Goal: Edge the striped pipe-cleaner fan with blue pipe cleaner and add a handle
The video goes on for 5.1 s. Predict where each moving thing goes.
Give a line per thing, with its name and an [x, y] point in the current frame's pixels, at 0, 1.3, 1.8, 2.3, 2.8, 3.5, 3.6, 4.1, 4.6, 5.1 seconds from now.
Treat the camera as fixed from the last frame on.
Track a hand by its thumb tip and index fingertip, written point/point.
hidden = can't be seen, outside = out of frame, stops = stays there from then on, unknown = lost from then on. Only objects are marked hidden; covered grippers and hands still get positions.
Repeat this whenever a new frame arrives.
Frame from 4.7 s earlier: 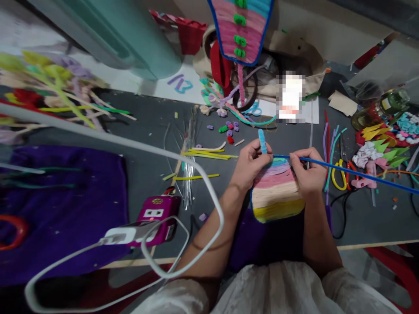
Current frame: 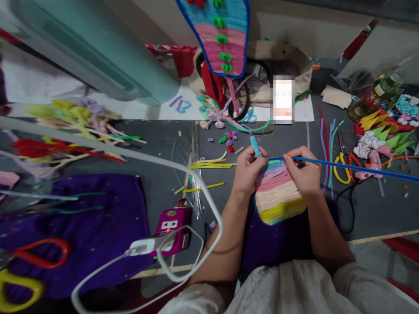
long blue edging pipe cleaner: [344, 166] [344, 166] [343, 165] [342, 170] [341, 170] [342, 171] [343, 172] [342, 174] [342, 175] [341, 184]
left hand: [269, 160]/[266, 158] [269, 160]/[265, 158] [269, 160]/[264, 158] [268, 160]/[263, 157] [265, 159]/[264, 156] [268, 160]/[263, 159] [269, 160]/[263, 158] [268, 162]/[258, 160] stops
right hand: [287, 156]/[287, 162] [287, 156]/[287, 162] [287, 156]/[287, 162] [282, 159]/[279, 160] [283, 159]/[280, 160] [282, 159]/[279, 160] [282, 159]/[279, 160] [280, 160]/[277, 161] [281, 161]/[278, 163] [282, 162]/[277, 165]

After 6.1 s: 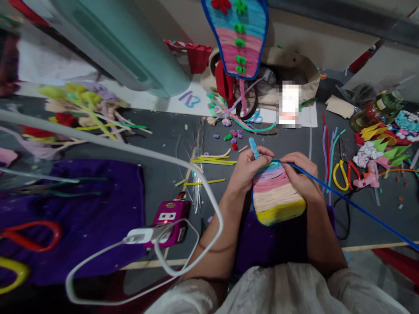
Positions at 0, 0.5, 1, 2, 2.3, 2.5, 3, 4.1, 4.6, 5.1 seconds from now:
long blue edging pipe cleaner: [340, 196] [340, 199] [339, 197] [332, 172] [331, 161] [332, 161] [327, 155] [327, 150] [318, 140] hidden
bundle of multicolored pipe cleaners: hidden hidden hidden hidden hidden hidden hidden [255, 124] [257, 121] [258, 114]
left hand: [273, 159]/[271, 158] [272, 160]/[270, 162] [272, 161]/[270, 163] [273, 160]/[270, 161] [275, 157]/[271, 154] [275, 153]/[271, 150] [269, 143]/[270, 149] [272, 143]/[274, 157] [255, 135]/[254, 117] [258, 136]/[260, 89]
right hand: [285, 163]/[279, 166] [284, 164]/[279, 166] [285, 164]/[279, 165] [287, 156]/[283, 155] [282, 162]/[280, 157] [283, 160]/[282, 155] [284, 159]/[285, 154] [292, 157]/[293, 156] [303, 151]/[305, 151] [293, 131]/[298, 136]

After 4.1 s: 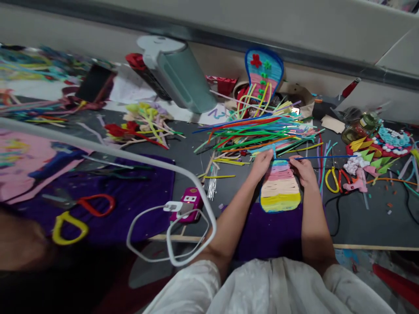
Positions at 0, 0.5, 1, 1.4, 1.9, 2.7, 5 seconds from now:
long blue edging pipe cleaner: [319, 157] [312, 149] hidden hidden hidden hidden [313, 168]
bundle of multicolored pipe cleaners: [261, 133] [263, 131] [264, 127] [268, 127] [268, 122] [269, 121] [334, 131]
left hand: [273, 148]/[275, 160] [260, 141]/[260, 128] [263, 144]/[267, 109] [263, 134]/[260, 114] [256, 131]/[246, 100] [257, 133]/[254, 124] [276, 144]/[277, 143]
right hand: [288, 159]/[290, 160] [297, 155]/[299, 155] [291, 141]/[295, 145] [281, 137]/[287, 141] [281, 138]/[286, 140] [275, 131]/[282, 136] [329, 125]/[345, 122]

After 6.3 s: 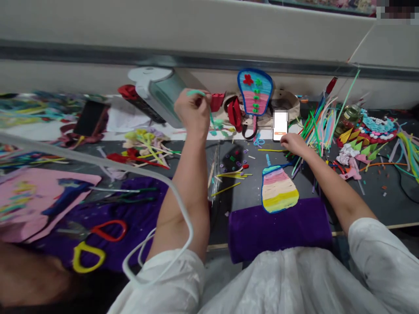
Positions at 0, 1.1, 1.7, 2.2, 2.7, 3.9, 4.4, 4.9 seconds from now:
twisted green and pink pipe-cleaner flower stem: [208, 113] [218, 144] stops
left hand: [209, 95]/[211, 99] [273, 154]/[278, 152] [284, 160]/[286, 161] [282, 157]/[284, 158] [266, 153]/[267, 157] [311, 132]/[307, 127] [309, 124]/[309, 119] [295, 161]/[295, 159]

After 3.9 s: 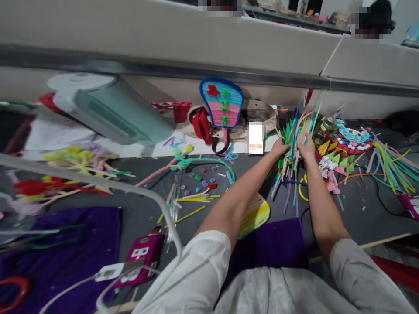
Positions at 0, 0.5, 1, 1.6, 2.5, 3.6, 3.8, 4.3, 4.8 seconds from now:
striped pipe-cleaner fan with yellow band: [256, 215] [256, 215] [256, 215] [249, 214] [224, 236] [240, 215] stops
long blue edging pipe cleaner: hidden hidden hidden [274, 177] [260, 187] [279, 177] stops
bundle of multicolored pipe cleaners: [295, 146] [296, 141] [299, 138] stops
left hand: [291, 145]/[287, 139] [288, 137]/[288, 131] [274, 177]/[274, 175] [230, 188]/[230, 182] [225, 191]/[227, 190] unknown
right hand: [299, 143]/[303, 132] [303, 144]/[302, 139] [295, 177]/[293, 178] [258, 191]/[258, 190] [239, 191]/[241, 184] [249, 183]/[253, 185] stops

